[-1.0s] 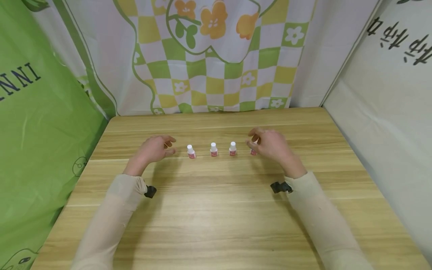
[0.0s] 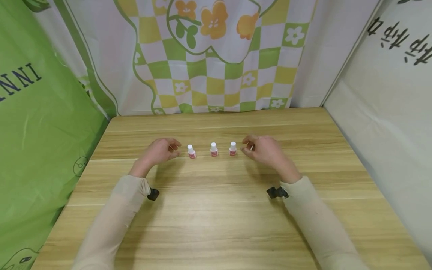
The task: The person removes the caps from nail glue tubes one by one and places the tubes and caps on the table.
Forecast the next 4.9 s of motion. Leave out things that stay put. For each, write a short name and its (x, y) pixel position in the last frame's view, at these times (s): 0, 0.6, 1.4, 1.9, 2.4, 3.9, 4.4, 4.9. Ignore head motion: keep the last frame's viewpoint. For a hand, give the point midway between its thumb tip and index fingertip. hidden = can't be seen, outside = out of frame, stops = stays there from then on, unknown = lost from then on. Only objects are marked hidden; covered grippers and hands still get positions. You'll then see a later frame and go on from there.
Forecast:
left hand: (184, 150) (188, 152) (191, 154) (191, 156) (192, 157) (195, 158) stops
right hand: (245, 146) (243, 149) (236, 152) (232, 155) (230, 156) (217, 158) stops

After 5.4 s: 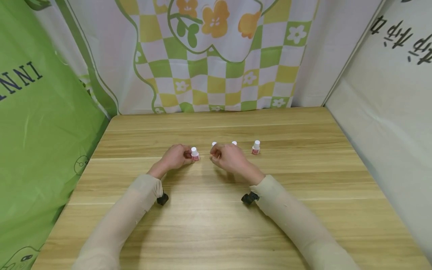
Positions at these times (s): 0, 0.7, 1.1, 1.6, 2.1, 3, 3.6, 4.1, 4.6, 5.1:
right hand: (214, 156) (212, 156) (209, 155) (205, 154) (202, 153) stops

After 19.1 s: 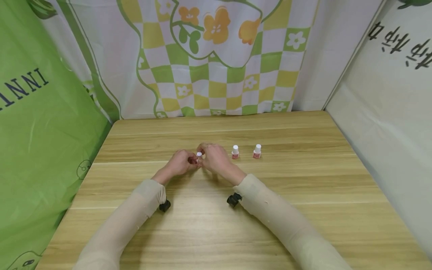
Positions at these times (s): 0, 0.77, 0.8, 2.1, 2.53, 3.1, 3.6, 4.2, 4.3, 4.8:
small nail glue bottle with pink label: (199, 162) (199, 162) (199, 162) (198, 161) (196, 161) (193, 160) (191, 159) (188, 159) stops
white nail glue cap with brush: (199, 154) (200, 152) (200, 151) (205, 149) (206, 151) (208, 153) (208, 156) (209, 160) (209, 161) (208, 166)
left hand: (202, 164) (202, 165) (202, 164) (200, 165) (198, 164) (195, 163) (192, 163) (191, 162) stops
right hand: (202, 155) (202, 152) (202, 151) (208, 148) (210, 150) (211, 153) (211, 156) (211, 161) (211, 162) (212, 167)

